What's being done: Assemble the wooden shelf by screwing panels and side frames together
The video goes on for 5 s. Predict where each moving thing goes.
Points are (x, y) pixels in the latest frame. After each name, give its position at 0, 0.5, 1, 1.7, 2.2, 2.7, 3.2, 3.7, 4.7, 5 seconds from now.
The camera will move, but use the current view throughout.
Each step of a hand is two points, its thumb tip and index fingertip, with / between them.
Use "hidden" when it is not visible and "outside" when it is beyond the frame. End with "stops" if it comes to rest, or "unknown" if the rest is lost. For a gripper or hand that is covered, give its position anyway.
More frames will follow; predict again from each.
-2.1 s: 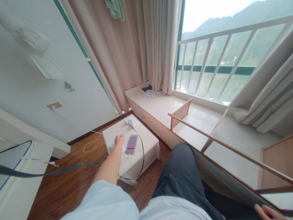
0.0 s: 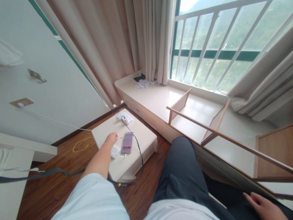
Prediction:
small metal screw: (118, 137) (119, 123) (169, 126) (246, 180) (239, 174) (240, 173) (250, 173) (273, 180) (256, 168) (255, 167)
left hand: (116, 138)/(117, 138) (119, 124)/(119, 124) (170, 128)/(168, 126) (252, 181)/(243, 178) (243, 174)/(235, 174) (245, 172)/(240, 175) (244, 172)/(242, 175) (241, 168)/(244, 166) (222, 153)/(225, 151) (227, 155)/(228, 152)
right hand: (243, 196)/(258, 208) (243, 192)/(256, 204) (253, 187)/(262, 197) (243, 181)/(245, 178) (241, 177)/(238, 173) (244, 175)/(240, 173) (257, 175)/(251, 174) (281, 183)/(269, 177) (258, 173)/(254, 174) (257, 172)/(252, 172)

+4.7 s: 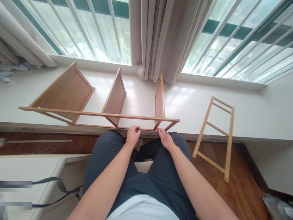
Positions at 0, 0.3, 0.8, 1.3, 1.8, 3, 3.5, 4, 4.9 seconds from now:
small metal screw: (158, 129) (157, 128) (156, 129) (157, 129) (156, 130) (154, 134) hidden hidden hidden
left hand: (139, 131)/(141, 128) (142, 130)/(143, 127) (150, 131)/(153, 127) (149, 131)/(154, 127) (148, 131)/(153, 129) (145, 133)/(148, 132) (151, 139)/(152, 140) (151, 139)/(153, 136) (143, 133)/(146, 127)
right hand: (159, 132)/(158, 134) (159, 132)/(157, 133) (157, 132)/(155, 132) (158, 132)/(155, 131) (158, 132)/(156, 133) (156, 136)/(155, 136) (151, 140)/(151, 142) (154, 136)/(153, 137) (154, 133)/(153, 134)

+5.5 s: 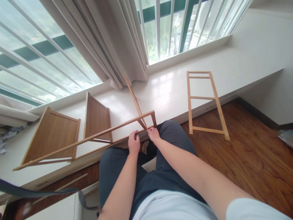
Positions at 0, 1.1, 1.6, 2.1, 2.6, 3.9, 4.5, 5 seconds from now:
left hand: (137, 136)/(139, 131) (140, 132)/(142, 129) (140, 135)/(143, 133) (145, 139)/(145, 139) (151, 137)/(151, 140) (149, 132)/(150, 133) stops
right hand: (148, 130)/(147, 133) (147, 130)/(148, 132) (150, 133)/(147, 134) (149, 137)/(147, 135) (148, 139)/(144, 135) (150, 134)/(151, 138) stops

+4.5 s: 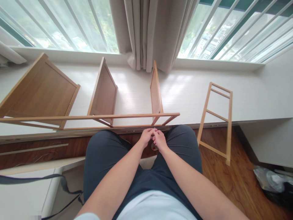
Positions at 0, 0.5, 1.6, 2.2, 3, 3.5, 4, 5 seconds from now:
left hand: (157, 129)/(157, 131) (157, 129)/(157, 130) (156, 129)/(156, 130) (156, 129)/(156, 129) (157, 129)/(156, 130) (157, 129)/(156, 130) (156, 129)/(156, 130) (151, 140)/(152, 136)

